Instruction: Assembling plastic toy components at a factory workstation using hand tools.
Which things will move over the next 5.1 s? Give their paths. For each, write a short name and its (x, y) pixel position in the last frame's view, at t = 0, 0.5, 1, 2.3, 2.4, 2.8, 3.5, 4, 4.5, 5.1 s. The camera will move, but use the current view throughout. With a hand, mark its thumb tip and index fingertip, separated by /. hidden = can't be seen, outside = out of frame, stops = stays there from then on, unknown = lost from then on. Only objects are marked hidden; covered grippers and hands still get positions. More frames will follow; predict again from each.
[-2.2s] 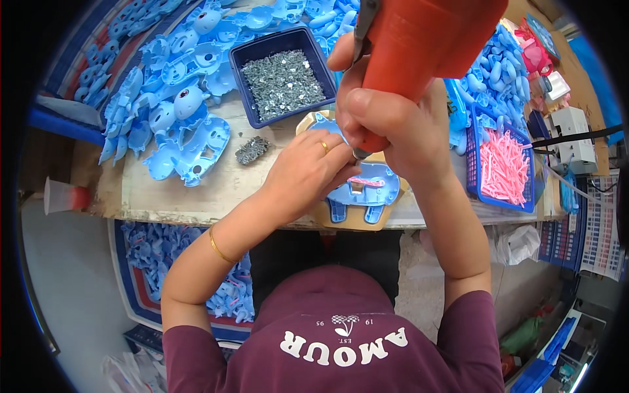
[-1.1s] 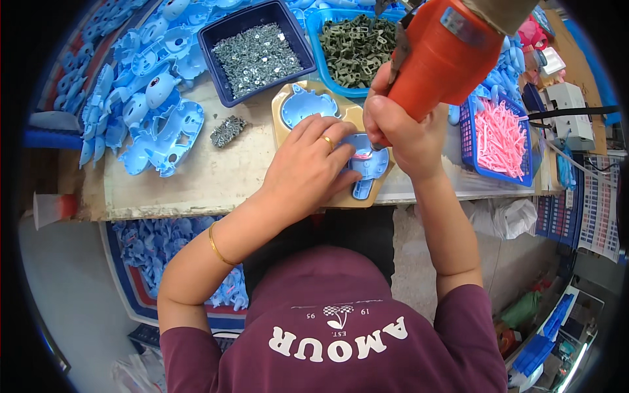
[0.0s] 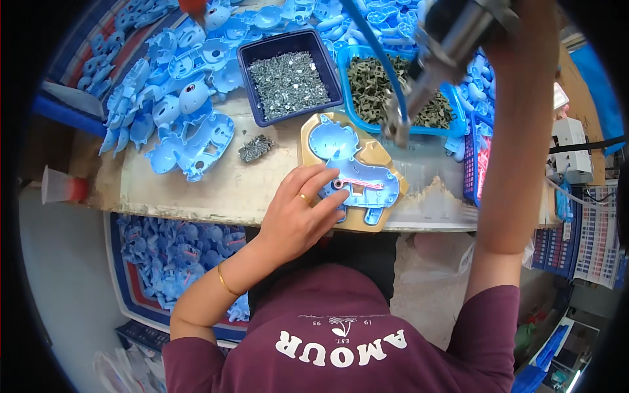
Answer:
black and steel auto-feed screwdriver: (454, 47) (422, 107) (470, 51) (363, 10) stops
blue toy body half shell: (194, 147) (194, 147) (194, 147) (194, 147) (194, 147) (194, 147) (194, 147) (215, 161) (354, 173) (358, 172)
blue toy leg piece: hidden hidden hidden (396, 186) (376, 185) (377, 200) (373, 219) (375, 203) (371, 215) (371, 215)
left hand: (335, 214)/(342, 194) (343, 216)/(352, 192) (336, 211)/(345, 198) (373, 194)/(394, 171) (363, 198)/(381, 183) (363, 226)/(377, 209) (296, 224)/(306, 211) (201, 205)/(201, 186) (330, 220)/(344, 196) (364, 207)/(372, 168)

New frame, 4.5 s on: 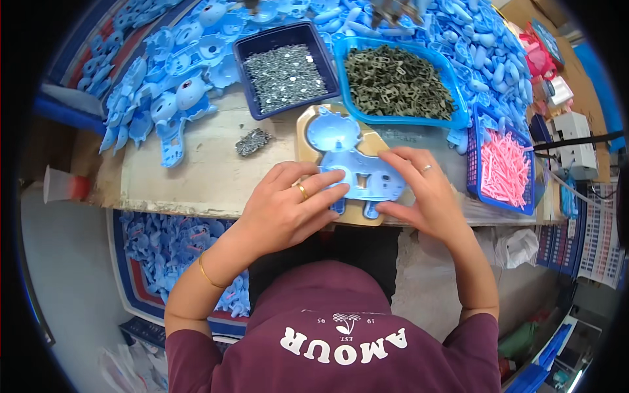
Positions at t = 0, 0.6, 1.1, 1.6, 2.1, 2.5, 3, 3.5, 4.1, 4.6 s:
small olive green clip: hidden hidden hidden (407, 92) (376, 157) (366, 156) hidden hidden hidden (349, 161)
pink plastic lever: hidden hidden hidden hidden hidden (483, 154) hidden hidden (361, 165) (361, 167)
left hand: (327, 214)/(342, 189) (363, 200)/(371, 160) (359, 200)/(368, 161) (361, 198)/(369, 160) (363, 167)/(367, 152) (353, 161)/(357, 153) (356, 153)/(354, 155) (371, 133)/(371, 142) (346, 146)/(350, 152) (343, 152)/(346, 161)
right hand: (386, 206)/(385, 155) (384, 203)/(386, 162) (398, 168)/(396, 146) (397, 93)/(396, 94) (423, 156)/(423, 147) (481, 156)/(485, 152) (507, 136)/(509, 136) (403, 157)/(406, 151) (380, 178)/(377, 167) (369, 176)/(368, 171)

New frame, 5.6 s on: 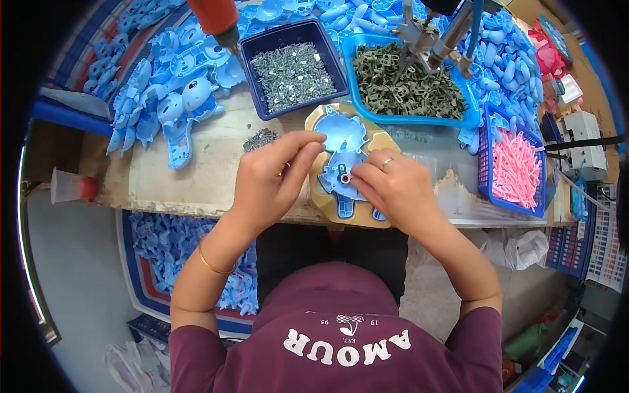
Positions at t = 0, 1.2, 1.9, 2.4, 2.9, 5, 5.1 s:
orange electric screwdriver: (216, 17) hidden (278, 11) (368, 5) (416, 28) (182, 15) (182, 15)
black and steel auto-feed screwdriver: (440, 29) (440, 29) (440, 29) (440, 29) hidden (425, 16) (424, 20)
blue toy body half shell: (346, 165) (358, 166) (336, 163) (336, 163) (336, 163) (361, 165) (359, 164)
pink plastic lever: (349, 179) (365, 177) (371, 178) stops
left hand: (317, 150)/(320, 140) (336, 203)/(346, 182) (284, 90)/(274, 88) (293, 87)/(294, 85) (362, 159)/(354, 147) (334, 199)/(337, 183) (333, 199)/(336, 182)
right hand: (356, 183)/(359, 173) (389, 183)/(392, 179) (187, 10)/outside (318, 34)/outside (336, 77)/(321, 23) unknown

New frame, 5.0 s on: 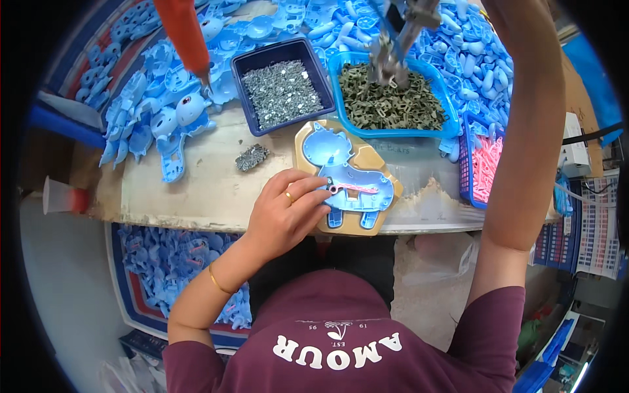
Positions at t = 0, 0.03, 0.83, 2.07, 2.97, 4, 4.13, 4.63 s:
black and steel auto-feed screwdriver: (405, 34) (404, 39) (414, 111) (416, 105) (408, 20) stops
blue toy body half shell: (347, 177) (346, 176) (347, 183) (341, 193) (350, 179) hidden hidden hidden
blue toy leg piece: (370, 219) (370, 219) (370, 219) (370, 219) (361, 230) hidden hidden hidden
blue toy leg piece: (335, 217) (335, 217) (335, 217) (335, 217) (326, 229) hidden hidden hidden
blue toy leg piece: hidden hidden hidden hidden hidden (425, 172) (407, 176) (379, 193)
pink plastic lever: (357, 189) (357, 189) (357, 189) (357, 189) (346, 195) hidden hidden hidden
left hand: (322, 210)/(324, 195) (321, 210)/(323, 194) (326, 217)/(329, 202) (332, 183)/(333, 177) (320, 225)/(327, 209) (368, 217)/(389, 195) (358, 221)/(377, 201) (352, 230)/(367, 218)

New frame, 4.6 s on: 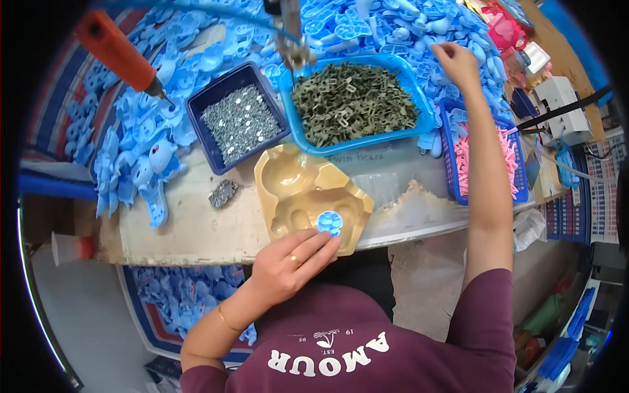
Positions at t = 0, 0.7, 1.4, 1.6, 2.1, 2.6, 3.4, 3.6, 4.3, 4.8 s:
blue toy body half shell: (154, 182) (154, 182) (149, 210) (161, 206) (260, 219) (304, 204) (314, 206) (317, 204) (319, 200) (322, 201)
blue toy leg piece: (329, 225) (333, 233) (336, 241) stops
blue toy leg piece: hidden (304, 226) (304, 226) (296, 225) (300, 235) (304, 244) stops
left hand: (326, 252)/(336, 241) (284, 275)/(283, 264) (117, 248)/(125, 235) (133, 248)/(140, 236) (324, 265)/(304, 231) (303, 246)/(288, 207) (320, 233)/(315, 195) (322, 232)/(321, 193) (324, 234)/(319, 194) (328, 213)/(320, 176)
right hand: (430, 46)/(436, 49) (307, 261)/(307, 239) (309, 243)/(306, 238) (287, 257)/(284, 251) (318, 238)/(315, 201) (355, 197)/(357, 178) (345, 232)/(334, 190) (345, 231)/(334, 190) (325, 107)/(326, 106) (346, 144)/(348, 117)

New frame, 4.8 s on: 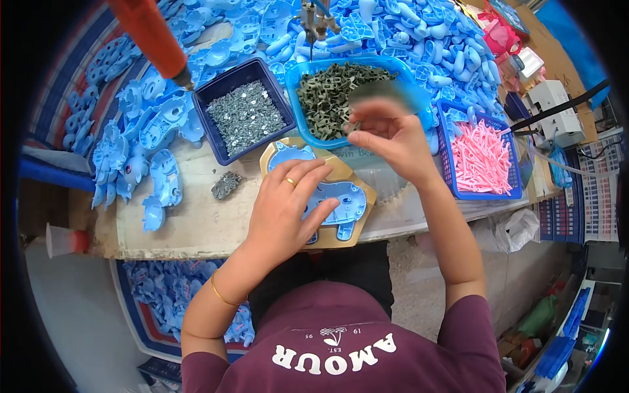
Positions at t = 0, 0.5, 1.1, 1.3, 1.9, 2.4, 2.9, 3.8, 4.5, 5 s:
blue toy body half shell: (326, 194) (316, 191) (311, 182) (323, 181) (310, 191) stops
small olive green clip: (352, 127) (288, 255) hidden hidden hidden hidden hidden hidden hidden hidden
small olive green clip: hidden hidden hidden hidden (356, 86) (375, 87) (326, 193) (312, 202) (309, 207) (299, 202)
pink plastic lever: hidden hidden hidden hidden hidden hidden hidden (331, 208) (322, 211) (307, 210)
left hand: (333, 204)/(326, 168) (272, 246)/(283, 237) outside (137, 331)/(137, 328) (254, 246)/(259, 237) (326, 229)/(336, 220) (327, 200)/(330, 185) (301, 184)/(310, 185) (303, 195)/(313, 199) (272, 196)/(273, 185)
right hand: (351, 139)/(354, 113) (338, 225)/(317, 201) (315, 198)/(308, 193) (342, 186)/(336, 182) (368, 99)/(365, 88) (374, 89)/(375, 87) (430, 153)/(429, 143) (343, 219)/(342, 205) (326, 218)/(324, 207) (314, 214)/(315, 204)

